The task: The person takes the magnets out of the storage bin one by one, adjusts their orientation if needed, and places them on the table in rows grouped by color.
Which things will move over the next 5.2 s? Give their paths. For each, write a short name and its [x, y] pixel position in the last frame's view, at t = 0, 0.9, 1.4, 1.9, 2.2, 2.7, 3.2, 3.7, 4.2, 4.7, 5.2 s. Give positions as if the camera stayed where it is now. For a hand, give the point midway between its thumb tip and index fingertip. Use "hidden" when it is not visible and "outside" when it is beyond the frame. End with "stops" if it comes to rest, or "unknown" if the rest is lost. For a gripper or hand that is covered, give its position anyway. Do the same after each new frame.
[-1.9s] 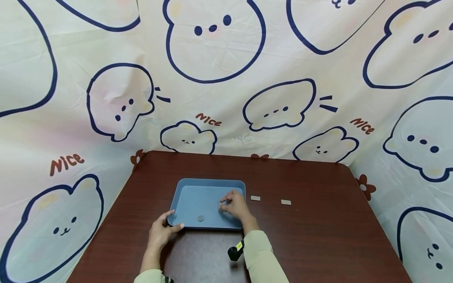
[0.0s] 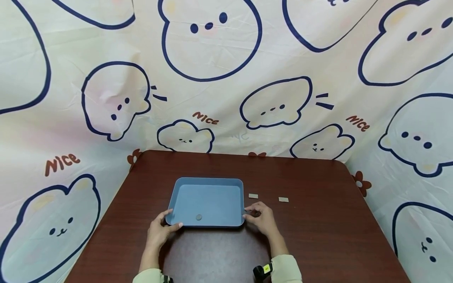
small round grey magnet: [245, 212] [253, 219] stops
right hand: [240, 214] [249, 219] [248, 219] [249, 218] [246, 210] [231, 200] [214, 201] [203, 203] [196, 211] [195, 215] [194, 218]

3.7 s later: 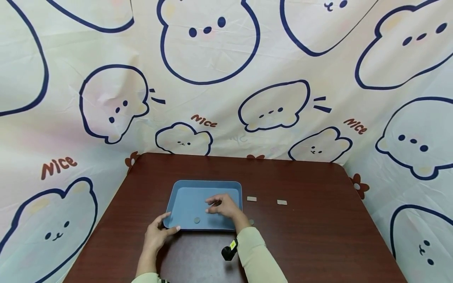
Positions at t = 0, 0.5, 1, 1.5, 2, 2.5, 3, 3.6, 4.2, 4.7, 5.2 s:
small round grey magnet: [197, 220] [197, 220] [197, 220] [197, 220] [197, 221] [198, 220] [204, 216] [214, 217] [229, 217] [241, 217] [249, 218]
right hand: [202, 206] [195, 214] [193, 218] [193, 221] [192, 222] [193, 220] [198, 217] [208, 219] [224, 218] [236, 218] [244, 219]

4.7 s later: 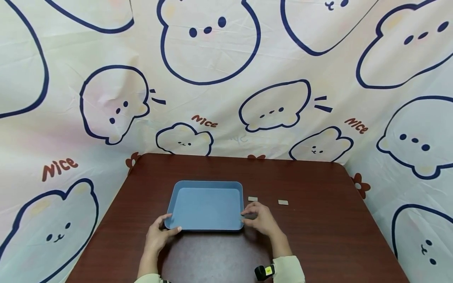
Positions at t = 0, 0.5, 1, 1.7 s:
small round grey magnet: [243, 217] [250, 218] [263, 221] [277, 221]
right hand: [237, 218] [245, 220] [258, 222] [273, 222]

